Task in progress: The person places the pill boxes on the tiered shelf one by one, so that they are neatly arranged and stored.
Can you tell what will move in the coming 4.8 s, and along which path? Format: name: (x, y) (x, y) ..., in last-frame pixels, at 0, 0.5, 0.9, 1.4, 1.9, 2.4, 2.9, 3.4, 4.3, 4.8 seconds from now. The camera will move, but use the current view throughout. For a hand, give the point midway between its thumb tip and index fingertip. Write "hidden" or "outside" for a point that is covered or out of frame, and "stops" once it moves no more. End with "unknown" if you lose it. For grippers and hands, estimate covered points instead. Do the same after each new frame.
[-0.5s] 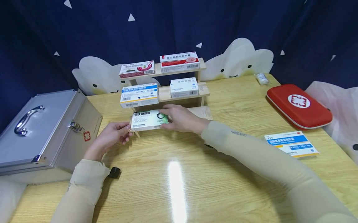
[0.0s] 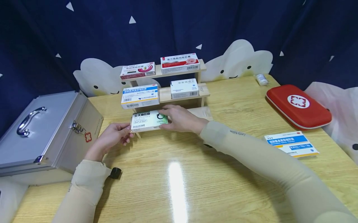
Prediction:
blue, white and orange pill box: (291, 145) (291, 145) (291, 145) (291, 145) (291, 145) (292, 144) (291, 145) (280, 134) (236, 116) (209, 116)
right hand: (161, 119) (161, 120) (175, 125) (247, 124) (289, 143) (293, 147) (292, 146) (280, 137) (238, 117) (214, 115)

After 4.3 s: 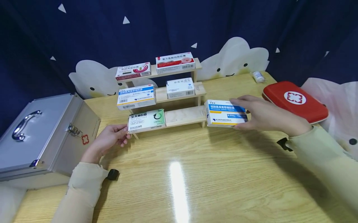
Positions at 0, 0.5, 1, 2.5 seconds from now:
blue, white and orange pill box: (228, 114) (203, 115) (192, 116) hidden
right hand: (234, 115) (211, 114) (200, 117) unknown

